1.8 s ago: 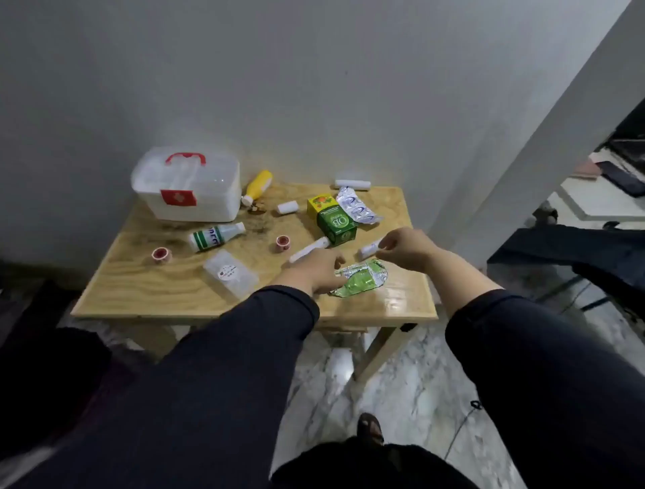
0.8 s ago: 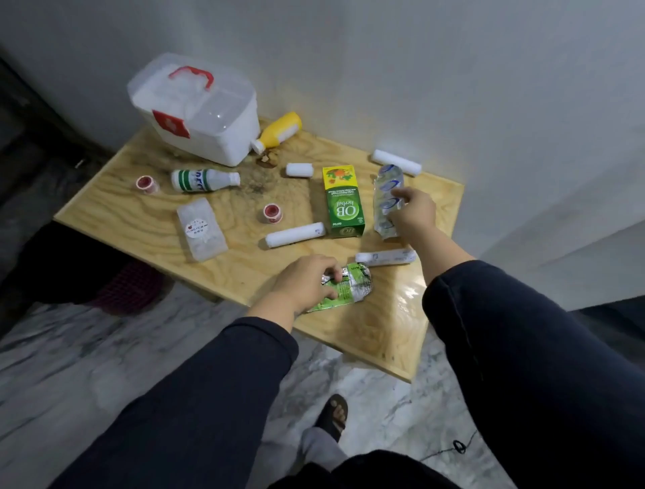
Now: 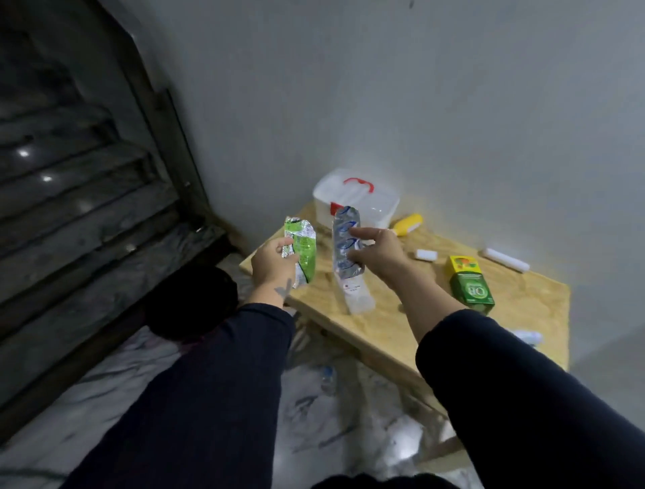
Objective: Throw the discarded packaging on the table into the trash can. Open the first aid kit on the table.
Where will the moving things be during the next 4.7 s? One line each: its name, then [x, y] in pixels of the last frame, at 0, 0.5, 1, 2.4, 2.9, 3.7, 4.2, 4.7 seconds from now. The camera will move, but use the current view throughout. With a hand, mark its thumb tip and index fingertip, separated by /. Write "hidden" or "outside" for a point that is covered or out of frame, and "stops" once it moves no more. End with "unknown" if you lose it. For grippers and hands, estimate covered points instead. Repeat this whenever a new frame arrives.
green foil wrapper: [300, 250] [168, 277] [169, 284] hidden hidden hidden hidden hidden
silver and blue foil wrapper: [347, 242] [197, 257] [187, 269] hidden hidden hidden hidden hidden
white first aid kit with red handle: [359, 200] [359, 200] [359, 200] [359, 200] [359, 200] [349, 201] [338, 196] [350, 192]
left hand: [295, 254]/[291, 240] [164, 280]/[159, 271] [160, 294]/[162, 285] [251, 195]/[263, 187] [317, 205]/[338, 180] [328, 205]/[345, 177] [327, 184]/[343, 158] [347, 136]/[360, 128]
right hand: [352, 255]/[350, 230] [204, 262]/[204, 250] [193, 271]/[192, 267] [263, 204]/[272, 195] [353, 217]/[355, 188] [341, 227]/[345, 199] [344, 198]/[353, 172] [352, 210]/[383, 205]

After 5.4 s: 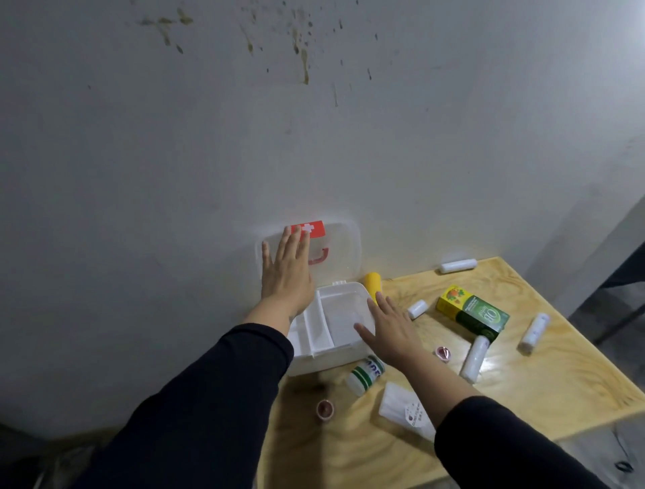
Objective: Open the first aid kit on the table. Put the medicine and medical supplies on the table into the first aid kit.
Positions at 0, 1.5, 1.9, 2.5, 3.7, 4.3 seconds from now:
green and yellow medicine box: [472, 313] [470, 283] [398, 274] [336, 316] [338, 334] [338, 334]
clear plastic case with round label: [407, 411] [407, 411] [407, 411] [407, 411] [414, 407] [357, 313]
left hand: [303, 266]/[302, 226] [436, 303]/[420, 299] [360, 317]/[334, 297] [318, 340]/[294, 316] stops
right hand: [355, 321]/[370, 294] [485, 300]/[482, 280] [418, 280]/[410, 258] [350, 319]/[336, 300] [424, 431]/[418, 396] [371, 323]/[363, 294]

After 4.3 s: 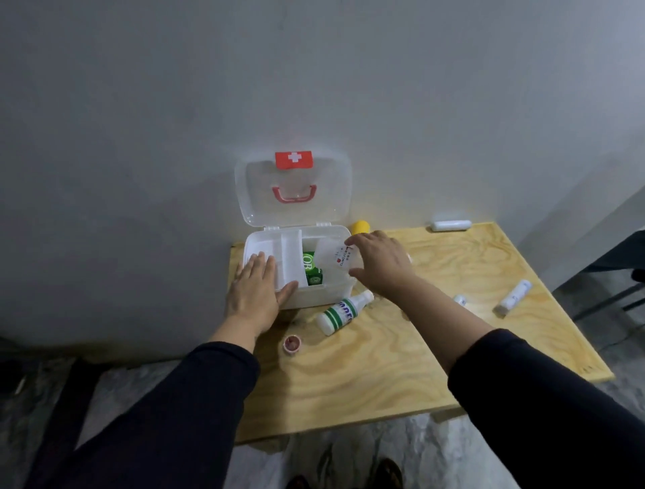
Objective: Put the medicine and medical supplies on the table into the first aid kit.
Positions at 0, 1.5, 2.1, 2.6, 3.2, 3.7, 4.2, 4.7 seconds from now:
clear plastic case with round label: [338, 255] [313, 259] stops
white bottle with green label: [344, 313] [343, 316] [387, 253] [339, 244] stops
yellow bottle with white cap: [361, 229] [361, 229] [361, 229] [361, 229] [361, 229] [362, 238] [379, 227] [345, 245]
right hand: [350, 266]/[347, 237] [373, 307]/[359, 296] [394, 234]/[392, 218] [346, 225]/[342, 208] [362, 234]/[364, 227] [366, 254]/[370, 245] [386, 203]/[390, 194] [350, 217]/[354, 208]

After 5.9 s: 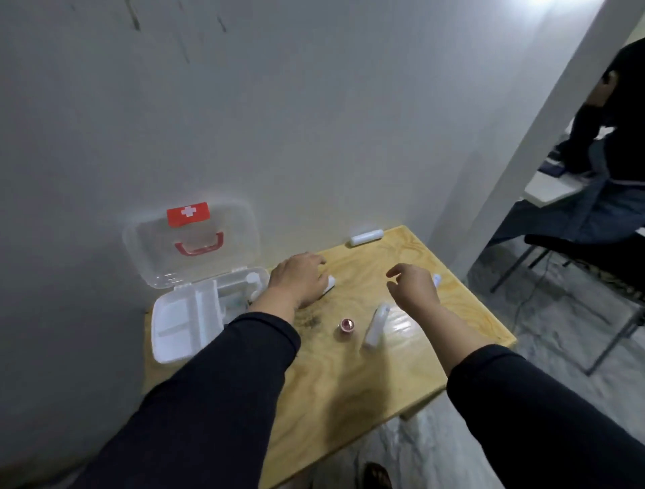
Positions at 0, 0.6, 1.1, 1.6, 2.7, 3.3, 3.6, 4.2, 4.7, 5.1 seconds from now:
long white bandage roll: [435, 280] [428, 293] [398, 306] [390, 303] [227, 305] [233, 310] [236, 312] [241, 316] stops
long white bandage roll: [377, 325] [377, 325] [379, 324] [381, 308] [221, 316] [227, 320] [229, 322] [235, 325] stops
long white bandage roll: [366, 237] [366, 237] [366, 237] [366, 237] [366, 237] [366, 237] [366, 237] [364, 238] [347, 253] [321, 276]
left hand: [324, 271]/[324, 258] [370, 292]/[369, 286] [355, 307]/[360, 299] [331, 303]/[339, 287] [212, 338]/[198, 310] [228, 291]/[229, 278] [288, 272]/[288, 262] [324, 257]/[318, 262] [316, 276]/[311, 278] [317, 282]/[310, 284]
right hand: [391, 280]/[387, 276] [432, 287]/[426, 281] [378, 311]/[395, 313] [384, 308]/[399, 295] [226, 322]/[220, 287] [264, 285]/[254, 273] [330, 273]/[320, 262] [382, 235]/[362, 234] [353, 255]/[346, 256] [330, 286]/[320, 280]

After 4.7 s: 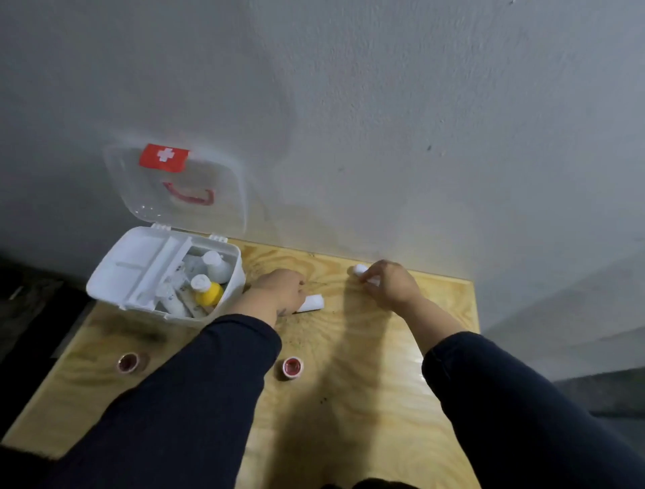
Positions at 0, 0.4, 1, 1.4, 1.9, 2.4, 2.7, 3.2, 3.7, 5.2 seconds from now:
long white bandage roll: [369, 276] [318, 287] [330, 249] [211, 244] [183, 255] [160, 263] [132, 279] stops
short white bandage roll: [310, 303] [309, 303] [304, 240] [176, 233] [120, 280] [115, 283] stops
small red and white tape roll: [128, 363] [128, 363] [128, 363] [128, 363] [128, 363] [128, 363] [128, 363] [148, 371] [170, 379] [140, 257]
small red and white tape roll: [292, 367] [292, 367] [292, 367] [292, 367] [292, 367] [292, 367] [292, 367] [292, 367] [292, 367] [142, 250]
left hand: [300, 287]/[302, 284] [295, 296]/[295, 290] [266, 259]/[276, 245] [149, 269]/[158, 232] [110, 301]/[112, 249] [114, 301]/[117, 253] [90, 300]/[97, 250] [54, 382]/[83, 352] [115, 404]/[135, 394] [108, 294]/[130, 259]
right hand: [366, 286]/[360, 281] [308, 308]/[309, 293] [302, 247]/[313, 239] [168, 242]/[194, 235] [116, 279]/[132, 264] [143, 258]/[162, 234] [131, 282]/[132, 275] [108, 367]/[117, 342] [159, 378]/[170, 361] [132, 252]/[154, 238]

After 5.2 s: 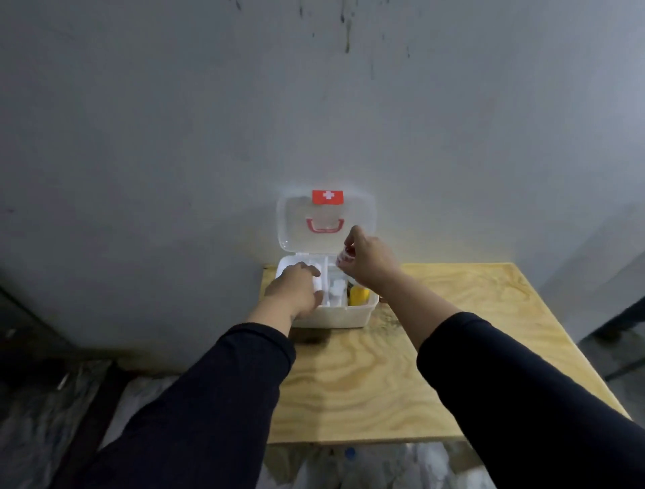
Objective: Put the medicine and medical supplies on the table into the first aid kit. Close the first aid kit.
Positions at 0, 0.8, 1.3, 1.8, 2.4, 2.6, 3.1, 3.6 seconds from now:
white first aid kit with red handle: [326, 259] [326, 259] [326, 259] [326, 259] [327, 267] [324, 280] [325, 289] [324, 269]
small red and white tape roll: [346, 257] [287, 259] stops
small red and white tape roll: [350, 251] [297, 255] [297, 270] [298, 273] [298, 273] [298, 273] [298, 273] hidden
left hand: [321, 290]/[319, 268] [297, 295]/[278, 262] [297, 295]/[278, 262] [294, 254]/[272, 225] [306, 229]/[288, 197] [309, 265]/[289, 228] [313, 311]/[295, 280] [316, 279]/[312, 245]
right hand: [341, 254]/[350, 244] [287, 261]/[293, 251] [297, 272]/[295, 268] [332, 238]/[341, 221] [337, 217]/[355, 199] [340, 257]/[355, 229] [331, 320]/[351, 282] [330, 284]/[338, 246]

